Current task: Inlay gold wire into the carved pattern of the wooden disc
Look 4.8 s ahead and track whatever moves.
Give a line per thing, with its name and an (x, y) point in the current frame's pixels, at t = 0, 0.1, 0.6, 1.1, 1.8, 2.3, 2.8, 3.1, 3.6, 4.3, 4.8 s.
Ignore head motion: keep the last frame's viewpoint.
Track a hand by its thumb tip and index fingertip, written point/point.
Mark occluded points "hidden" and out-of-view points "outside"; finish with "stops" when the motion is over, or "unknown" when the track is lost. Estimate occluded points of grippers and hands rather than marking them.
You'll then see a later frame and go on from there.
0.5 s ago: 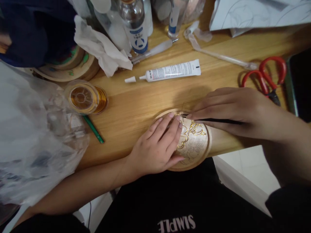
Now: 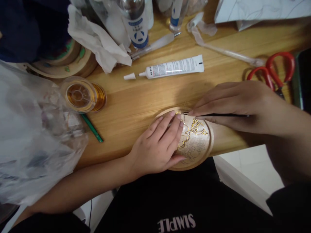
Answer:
round wooden disc with floral pattern: (183, 138) (183, 138) (183, 138) (183, 138) (183, 138) (183, 138) (183, 138) (183, 138) (187, 146) (185, 151) (179, 139)
black tweezers: (218, 115) (217, 116) (216, 114) (216, 116) (218, 117) (219, 115) (217, 119) (213, 126) (232, 150) (219, 145) (206, 142)
left hand: (189, 157)/(182, 124) (190, 157)/(182, 123) (190, 158)/(182, 123) (189, 157)/(182, 123) (189, 158)/(183, 123) (189, 157)/(183, 123) (189, 157)/(182, 122) (188, 156)/(182, 122) (179, 147)/(175, 120) (184, 158)/(162, 133) (159, 153)/(153, 139)
right hand: (206, 119)/(190, 122) (207, 119)/(189, 122) (198, 121)/(191, 119) (199, 122)/(191, 119) (201, 122)/(193, 120) (201, 121)/(194, 119) (196, 121)/(193, 116) (196, 125)/(190, 118) (214, 137)/(221, 131) (203, 138)/(207, 131) (192, 136)/(195, 130)

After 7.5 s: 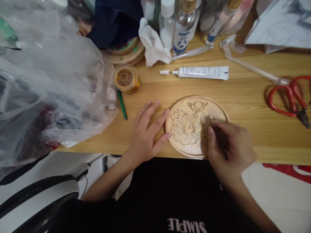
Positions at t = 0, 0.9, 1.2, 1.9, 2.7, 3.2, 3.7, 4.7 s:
round wooden disc with floral pattern: (197, 126) (197, 128) (198, 128) (194, 124) (191, 123) (190, 122) (190, 122) (193, 123)
black tweezers: (219, 138) (218, 138) (219, 138) (216, 112) (202, 107) (195, 104) (198, 111) (190, 122)
left hand: (169, 134)/(170, 111) (179, 142)/(174, 116) (177, 141)/(177, 114) (177, 146)/(177, 110) (177, 141)/(178, 112) (177, 138)/(178, 112) (175, 136)/(177, 112) (175, 136)/(176, 113)
right hand: (207, 132)/(213, 123) (207, 131)/(212, 124) (208, 132)/(213, 125) (199, 113)/(192, 104) (192, 112)/(179, 108) (185, 110)/(173, 107) (184, 112)/(179, 108) (181, 117)/(176, 113)

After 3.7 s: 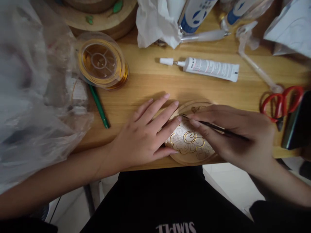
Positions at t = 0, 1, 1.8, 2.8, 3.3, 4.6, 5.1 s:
round wooden disc with floral pattern: (194, 133) (198, 134) (205, 139) (216, 124) (213, 121) stops
black tweezers: (216, 128) (202, 140) (248, 152) (250, 150) (218, 143) (209, 146) (216, 143)
left hand: (176, 149)/(178, 119) (175, 148)/(177, 120) (177, 150)/(188, 113) (181, 148)/(187, 124) (180, 148)/(186, 124) (183, 146)/(184, 124) (181, 144)/(185, 124)
right hand: (193, 124)/(189, 121) (188, 130)/(185, 127) (228, 139)/(239, 134) (224, 137)/(238, 131) (202, 138)/(197, 132) (193, 136)/(195, 130) (198, 134)/(199, 128)

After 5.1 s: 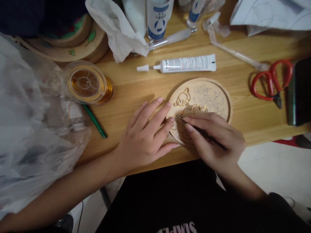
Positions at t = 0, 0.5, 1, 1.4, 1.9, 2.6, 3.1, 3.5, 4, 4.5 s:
black tweezers: (203, 133) (203, 133) (209, 133) (208, 131) (206, 132) (208, 133) (204, 136) (202, 137) (211, 142) (207, 139)
left hand: (175, 140)/(173, 121) (174, 139)/(173, 120) (171, 138)/(177, 118) (175, 139)/(177, 117) (173, 140)/(177, 118) (174, 139)/(179, 114) stops
right hand: (187, 128)/(184, 122) (187, 127)/(181, 122) (194, 127)/(190, 123) (192, 126)/(187, 121) (190, 127)/(186, 121) (193, 128)/(189, 122) (190, 129)/(188, 123) (189, 129)/(187, 123) (197, 134)/(198, 128) (193, 131)/(191, 126)

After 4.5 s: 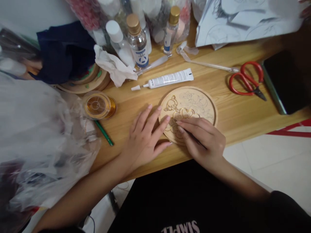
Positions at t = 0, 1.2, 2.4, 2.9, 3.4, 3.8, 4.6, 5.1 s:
round wooden disc with floral pattern: (188, 116) (187, 114) (185, 113) (186, 114) (188, 121) (176, 128) (172, 124) (173, 124)
black tweezers: (192, 135) (191, 133) (192, 127) (218, 126) (219, 124) (237, 112) (192, 103) (188, 102)
left hand: (169, 141)/(169, 117) (170, 140)/(170, 117) (170, 141)/(169, 117) (169, 140)/(170, 116) (143, 128)/(144, 129) (156, 128)/(157, 131) (162, 129)/(157, 109) (162, 128)/(157, 107)
right hand: (181, 130)/(177, 126) (180, 128)/(174, 124) (179, 123)/(174, 121) (201, 121)/(201, 114) (202, 126)/(199, 122) (220, 113)/(215, 110) (178, 107)/(167, 98) (179, 107)/(166, 96)

